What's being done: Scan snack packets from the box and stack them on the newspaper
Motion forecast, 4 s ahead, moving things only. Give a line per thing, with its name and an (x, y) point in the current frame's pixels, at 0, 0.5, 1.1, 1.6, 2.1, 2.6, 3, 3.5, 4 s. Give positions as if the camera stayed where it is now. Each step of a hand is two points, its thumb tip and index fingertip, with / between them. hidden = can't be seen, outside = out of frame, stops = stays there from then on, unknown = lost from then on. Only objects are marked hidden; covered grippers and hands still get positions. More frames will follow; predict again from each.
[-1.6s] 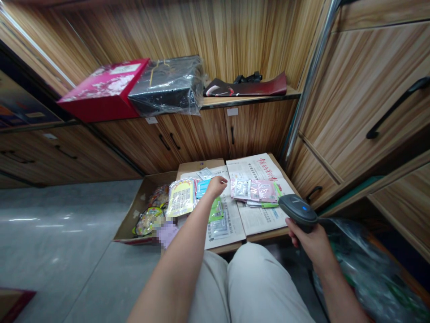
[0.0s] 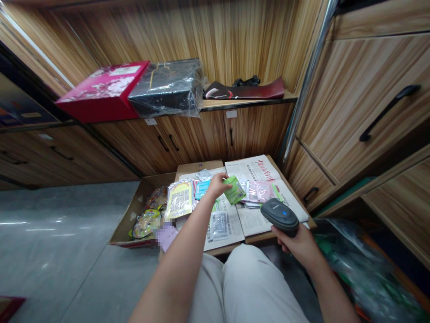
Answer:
gray barcode scanner: (280, 216) (284, 216) (307, 211) (303, 212) (301, 211) (296, 212) (294, 211) (290, 213) (304, 210)
green snack packet: (234, 190) (237, 186) (246, 180) (252, 188) stops
blue snack packet: (202, 189) (202, 189) (202, 189) (202, 189) (202, 189) (211, 185) (218, 181) (242, 173) (243, 173)
left hand: (232, 187)/(230, 181) (237, 184)/(231, 178) (246, 178)/(240, 179) (245, 188)/(247, 183) (214, 186)/(212, 183) unknown
right hand: (271, 225)/(277, 232) (274, 226)/(282, 234) (292, 216)/(295, 225) (290, 217)/(292, 225) (286, 218)/(290, 227) (282, 219)/(286, 228) (280, 218)/(284, 225) (276, 222)/(285, 235) (289, 215)/(292, 225)

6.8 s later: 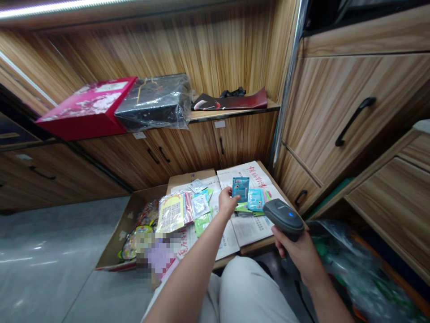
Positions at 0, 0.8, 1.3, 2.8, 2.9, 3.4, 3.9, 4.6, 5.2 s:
gray barcode scanner: (284, 218) (294, 216) (295, 215) (286, 219) (282, 221) (277, 224) (284, 220) (293, 218) (289, 221)
blue snack packet: (240, 188) (229, 182) (235, 193) (230, 199) stops
silver snack packet: (217, 236) (217, 236) hidden (223, 216) (229, 206) (238, 188) (231, 184) (242, 197) (242, 197)
left hand: (240, 197)/(236, 195) (226, 188)/(223, 186) (229, 198)/(226, 196) (224, 208)/(218, 204) (228, 201)/(221, 198) (236, 189)/(229, 188) (229, 187)/(224, 187) (242, 200)/(237, 202) (201, 207)/(203, 200)
right hand: (270, 226)/(275, 237) (281, 221)/(283, 233) (281, 222)/(285, 233) (271, 229)/(278, 237) (269, 229)/(275, 238) (266, 233)/(276, 248) (270, 230)/(278, 241) (279, 225)/(285, 235) (274, 231)/(281, 240)

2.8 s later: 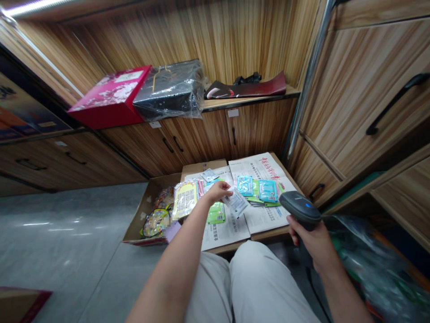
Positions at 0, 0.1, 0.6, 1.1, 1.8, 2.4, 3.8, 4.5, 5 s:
gray barcode scanner: (300, 208) (296, 210) (290, 213) (298, 210) (308, 207) (303, 211) (293, 210) (309, 207) (311, 208)
silver snack packet: (236, 202) (242, 193) (251, 175) (244, 172) (254, 185) (255, 185) (255, 185) (255, 185) hidden
silver snack packet: (209, 188) (209, 188) (209, 188) (209, 188) (209, 188) (215, 190) (248, 180) (236, 169) (251, 179)
left hand: (235, 195)/(230, 191) (239, 189)/(232, 186) (247, 178)/(241, 177) (240, 175)/(235, 175) (253, 189)/(248, 191) (213, 194)/(214, 187) (245, 180)/(239, 180) (228, 168)/(223, 171) (248, 175)/(239, 176)
right hand: (284, 217)/(290, 225) (281, 217)/(287, 226) (278, 220)/(287, 235) (282, 218)/(290, 229) (292, 214)/(297, 223) (286, 219)/(293, 228) (279, 217)/(285, 232) (292, 213)/(296, 223) (295, 213)/(299, 224)

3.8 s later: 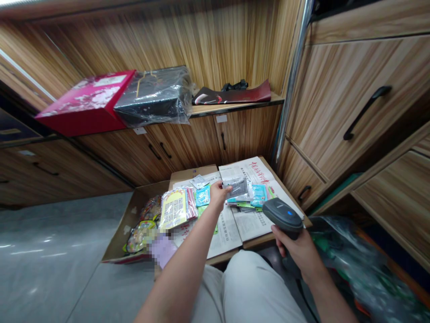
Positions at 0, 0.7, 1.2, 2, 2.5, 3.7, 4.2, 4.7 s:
gray barcode scanner: (283, 216) (298, 213) (300, 213) (305, 214) (301, 215) (284, 218) (274, 224) (287, 217)
silver snack packet: (237, 188) (226, 177) (241, 186) (252, 189) (248, 190) (250, 195) stops
green snack packet: (206, 220) (206, 220) (206, 220) (206, 220) (206, 220) (211, 211) (222, 194) (226, 186)
left hand: (235, 188)/(229, 187) (218, 175)/(213, 179) (238, 182)/(229, 183) (250, 196)/(252, 190) (254, 203)/(258, 195) (213, 209)/(215, 201) (224, 189)/(221, 187) (226, 185)/(220, 185)
right hand: (269, 225)/(276, 239) (282, 219)/(286, 230) (285, 220)/(289, 230) (290, 220)/(293, 231) (285, 221)/(290, 230) (271, 227)/(277, 236) (265, 236)/(274, 244) (274, 227)/(280, 236)

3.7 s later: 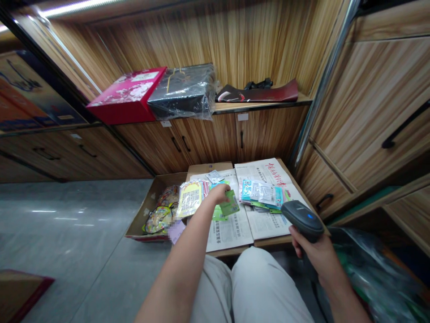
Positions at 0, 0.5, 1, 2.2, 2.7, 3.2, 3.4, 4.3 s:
gray barcode scanner: (302, 220) (291, 224) (306, 219) (306, 220) (302, 219) stops
green snack packet: (228, 203) (241, 188) (243, 181) (252, 189) stops
green snack packet: (218, 214) (218, 214) (218, 214) (218, 214) (218, 214) (226, 219) (226, 227) (239, 200)
left hand: (227, 202)/(230, 196) (240, 184)/(238, 182) (242, 181)/(236, 180) (221, 196)/(223, 194) (220, 213)/(223, 206) (223, 224)/(230, 208) (224, 220)/(231, 206) (235, 199)/(235, 193)
right hand: (288, 227)/(292, 236) (281, 234)/(289, 243) (291, 226)/(296, 237) (292, 226)/(295, 234) (288, 226)/(292, 234) stops

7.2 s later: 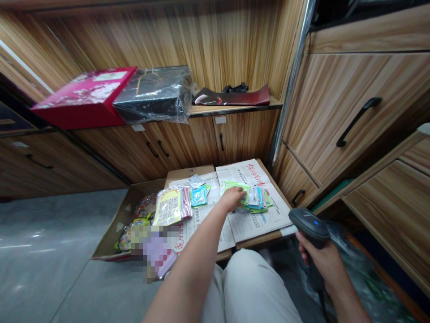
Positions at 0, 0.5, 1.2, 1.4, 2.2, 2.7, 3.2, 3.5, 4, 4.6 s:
gray barcode scanner: (309, 226) (293, 227) (281, 228) (282, 228) (278, 225) (283, 226) (289, 225) (289, 225) (287, 226) (284, 229)
blue snack packet: (198, 196) (198, 196) (204, 190) (205, 195) (236, 189) (233, 183) (229, 187) (230, 190) (234, 191) (232, 194)
left hand: (240, 208)/(248, 199) (205, 195)/(203, 193) (206, 199)/(196, 192) (205, 200)/(197, 191) (238, 192)/(232, 190) (233, 184)/(226, 183) (225, 184)/(223, 182) (225, 192)/(224, 188) (231, 195)/(226, 188) (202, 197)/(199, 196)
right hand: (294, 232)/(299, 241) (279, 233)/(284, 242) (271, 235)/(276, 242) (270, 236)/(277, 243) (267, 235)/(275, 244) (270, 236)/(280, 246) (277, 232)/(283, 243) (277, 232)/(283, 242) (275, 233)/(281, 244) (272, 237)/(279, 250)

